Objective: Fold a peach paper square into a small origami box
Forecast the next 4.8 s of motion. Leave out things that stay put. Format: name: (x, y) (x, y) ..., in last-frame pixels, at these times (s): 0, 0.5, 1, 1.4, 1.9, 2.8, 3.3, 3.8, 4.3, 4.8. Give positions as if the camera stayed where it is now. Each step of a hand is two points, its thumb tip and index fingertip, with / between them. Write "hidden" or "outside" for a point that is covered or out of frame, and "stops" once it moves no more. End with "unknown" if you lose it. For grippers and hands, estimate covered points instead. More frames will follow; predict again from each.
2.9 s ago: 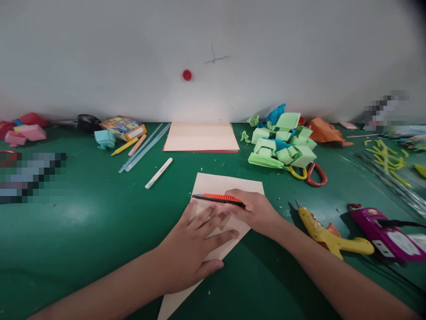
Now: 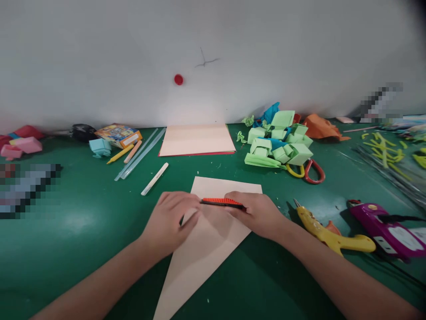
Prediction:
left hand: (198, 211)/(201, 209) (199, 210)/(202, 192) (199, 210)/(202, 192) (199, 210)/(202, 192) (194, 203)/(203, 192) (196, 208)/(202, 192) (198, 211)/(202, 192) unknown
right hand: (227, 206)/(223, 203) (228, 208)/(223, 203) (229, 208)/(224, 204) (230, 208)/(226, 203) (231, 207)/(226, 203) (231, 208)/(226, 203) (231, 208)/(227, 203) (233, 208)/(228, 203) stops

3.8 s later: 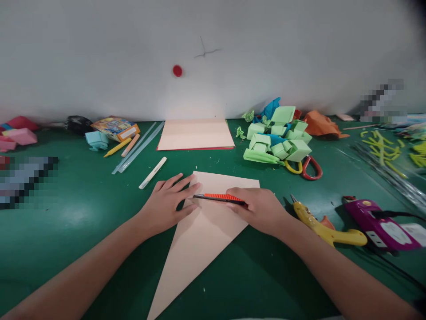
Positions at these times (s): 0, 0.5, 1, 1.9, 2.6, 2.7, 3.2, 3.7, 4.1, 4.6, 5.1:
orange and black utility knife: (221, 197) (223, 197) (224, 197) (226, 197) (227, 196) (227, 197) (227, 197) (229, 196) stops
right hand: (230, 203)/(225, 198) (232, 202)/(226, 198) (233, 202)/(227, 197) (235, 201)/(230, 197) (236, 201)/(231, 197) (237, 201)/(231, 198) (237, 202)/(232, 198) (238, 201)/(233, 198) (238, 201)/(232, 198) (240, 201)/(234, 198) (242, 200)/(236, 198)

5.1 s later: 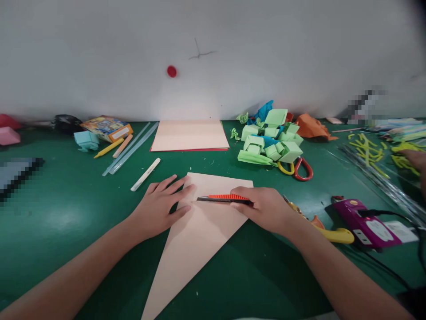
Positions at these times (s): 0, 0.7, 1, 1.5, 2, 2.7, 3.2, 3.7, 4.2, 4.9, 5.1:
orange and black utility knife: (225, 198) (227, 198) (227, 198) (228, 197) (229, 198) (230, 197) (231, 197) (232, 197) stops
right hand: (235, 202)/(230, 200) (236, 201)/(231, 199) (237, 202)/(231, 199) (238, 201)/(232, 199) (238, 202)/(232, 198) (240, 201)/(234, 197) (241, 200)/(235, 197) (242, 200)/(236, 196) stops

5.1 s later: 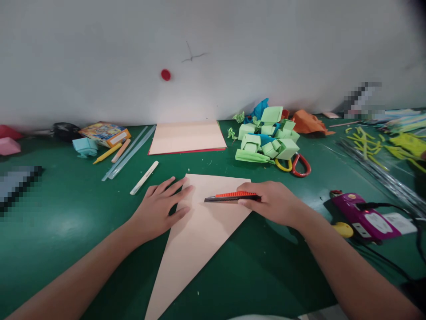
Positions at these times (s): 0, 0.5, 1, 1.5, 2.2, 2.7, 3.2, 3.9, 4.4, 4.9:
left hand: (188, 207)/(193, 188) (188, 207)/(193, 188) (188, 207)/(192, 188) (188, 207)/(193, 188) (188, 207)/(192, 188) (191, 206)/(197, 192) (221, 210)/(217, 185) (220, 211)/(211, 180) unknown

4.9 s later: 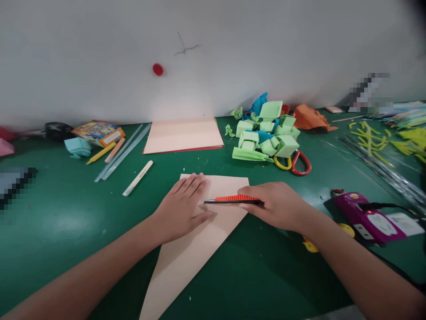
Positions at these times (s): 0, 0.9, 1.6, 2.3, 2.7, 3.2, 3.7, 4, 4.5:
orange and black utility knife: (234, 200) (237, 199) (240, 199) (242, 198) (245, 199) (244, 198) (246, 200) stops
right hand: (243, 203)/(236, 197) (246, 202)/(240, 196) (249, 202)/(242, 196) (252, 201)/(245, 196) (253, 201)/(247, 196) (254, 203)/(247, 196) (254, 203)/(248, 196) stops

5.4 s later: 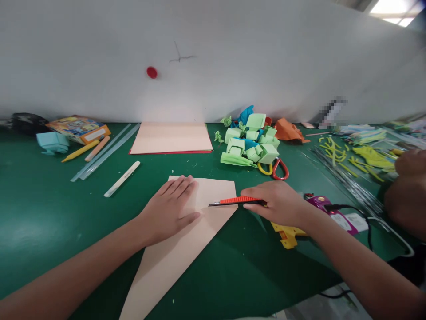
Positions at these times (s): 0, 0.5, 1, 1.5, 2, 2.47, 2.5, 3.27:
orange and black utility knife: (238, 201) (240, 201) (242, 201) (244, 200) (245, 200) (247, 201) stops
right hand: (246, 203)/(238, 198) (249, 203)/(241, 198) (250, 204)/(244, 200) (252, 204)/(246, 201) (253, 203)/(249, 202) (256, 203)/(249, 200) stops

